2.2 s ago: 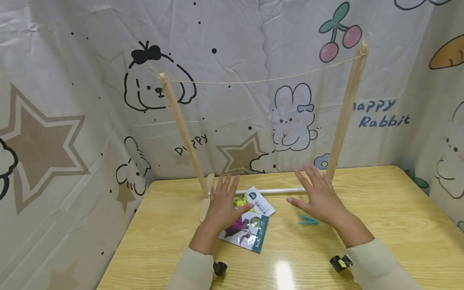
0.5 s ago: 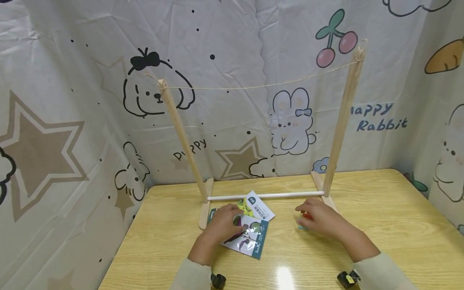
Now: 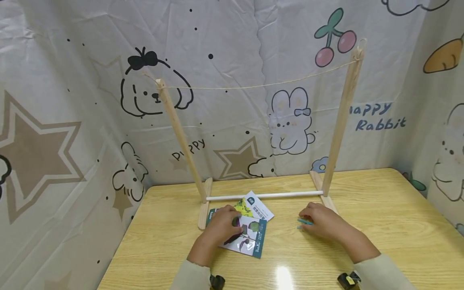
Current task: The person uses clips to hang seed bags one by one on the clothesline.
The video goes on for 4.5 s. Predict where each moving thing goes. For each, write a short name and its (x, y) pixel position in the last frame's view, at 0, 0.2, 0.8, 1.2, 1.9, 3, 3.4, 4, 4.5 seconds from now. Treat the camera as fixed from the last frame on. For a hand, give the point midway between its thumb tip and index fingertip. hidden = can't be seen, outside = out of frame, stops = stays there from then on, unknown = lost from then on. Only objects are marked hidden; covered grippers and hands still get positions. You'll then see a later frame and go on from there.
seed packet with magenta leaf picture: (243, 234) (243, 234) (241, 237) (241, 238) (241, 237) (244, 230) (245, 227) (248, 223) (247, 217)
light blue clothespin: (305, 222) (305, 222) (304, 222) (305, 222) (304, 219) (301, 214) (299, 217) (299, 215) (299, 213)
left hand: (242, 220) (242, 220) (242, 220) (241, 222) (242, 219) (239, 211) (239, 208) (238, 206) (235, 201)
right hand: (297, 221) (297, 222) (296, 221) (296, 221) (296, 216) (295, 211) (293, 213) (294, 210) (293, 207)

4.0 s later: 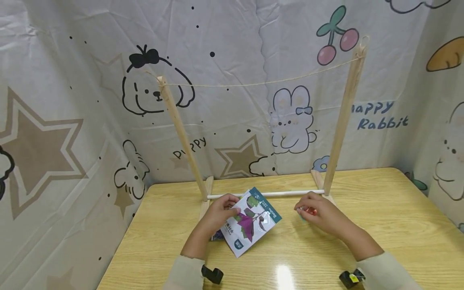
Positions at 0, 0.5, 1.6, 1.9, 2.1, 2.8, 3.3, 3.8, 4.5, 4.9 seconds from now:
seed packet with magenta leaf picture: (249, 222) (248, 215) (242, 201) (242, 194) (242, 188) (241, 177) (240, 171) (240, 165) (239, 162) (238, 160)
light blue clothespin: (300, 213) (300, 211) (298, 202) (299, 196) (299, 191) (298, 171) (298, 160) (297, 152) (296, 146) (295, 144)
left hand: (239, 204) (236, 199) (231, 189) (231, 184) (229, 180) (227, 170) (226, 165) (226, 159) (225, 156) (224, 155)
right hand: (295, 209) (294, 206) (293, 196) (295, 192) (295, 187) (298, 170) (297, 159) (296, 151) (296, 144) (295, 141)

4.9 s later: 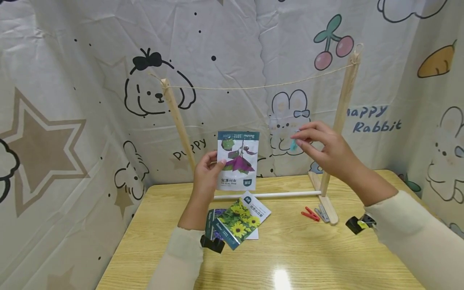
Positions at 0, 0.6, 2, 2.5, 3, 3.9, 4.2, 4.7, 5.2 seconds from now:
seed packet with magenta leaf picture: (238, 161) (236, 158) (232, 148) (230, 146) (229, 144) (224, 140) (223, 139) (221, 135) (218, 134)
light blue clothespin: (294, 145) (293, 139) (282, 117) (277, 108) (269, 100) (250, 82) (241, 78) (233, 78) (227, 78)
left hand: (224, 156) (222, 153) (216, 143) (215, 142) (213, 140) (209, 136) (207, 135) (206, 132) (201, 131)
right hand: (293, 142) (293, 137) (284, 116) (280, 107) (272, 98) (251, 78) (242, 74) (234, 72) (225, 71)

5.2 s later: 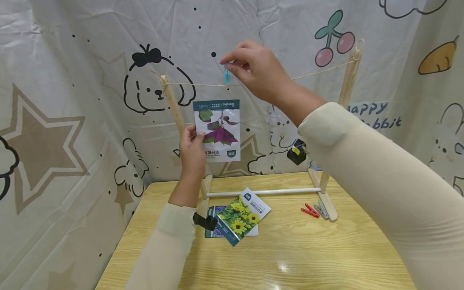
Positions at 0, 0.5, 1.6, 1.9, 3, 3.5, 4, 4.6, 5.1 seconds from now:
seed packet with magenta leaf picture: (218, 131) (213, 129) (212, 129) (213, 128) (213, 123) (210, 123) stops
light blue clothespin: (227, 75) (219, 74) (210, 83) (210, 85) (208, 88) (204, 85) stops
left hand: (201, 128) (197, 127) (196, 126) (196, 124) (197, 122) (193, 121) (191, 123) (190, 124) (187, 128)
right hand: (225, 68) (217, 68) (206, 76) (206, 79) (205, 82) (203, 80) (203, 84) (202, 85) (209, 81)

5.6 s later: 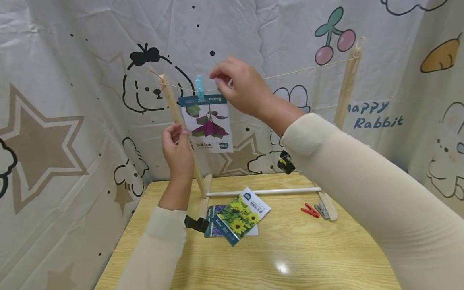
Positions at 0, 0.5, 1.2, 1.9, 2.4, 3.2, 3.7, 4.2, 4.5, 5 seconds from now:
left hand: (184, 128) (185, 128) (190, 131) (199, 134) (204, 139) (208, 142) (209, 144) (210, 147) (210, 148) (212, 151)
right hand: (215, 83) (219, 87) (229, 94) (238, 106) (245, 112) (251, 117) (257, 119) (263, 123) (266, 126) (269, 131)

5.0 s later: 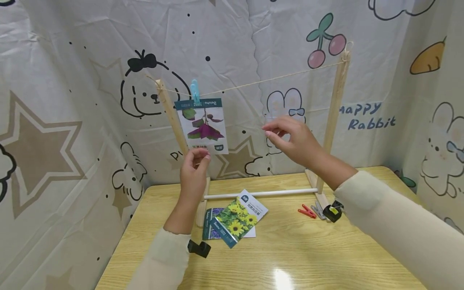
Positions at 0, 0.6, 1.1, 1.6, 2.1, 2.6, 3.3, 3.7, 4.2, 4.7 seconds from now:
left hand: (208, 153) (210, 154) (212, 158) (214, 160) (216, 162) (218, 165) (220, 170) (221, 174) (224, 178) (225, 182)
right hand: (264, 133) (268, 139) (273, 146) (275, 151) (278, 153) (282, 156) (284, 163) (285, 167) (286, 173) (288, 178)

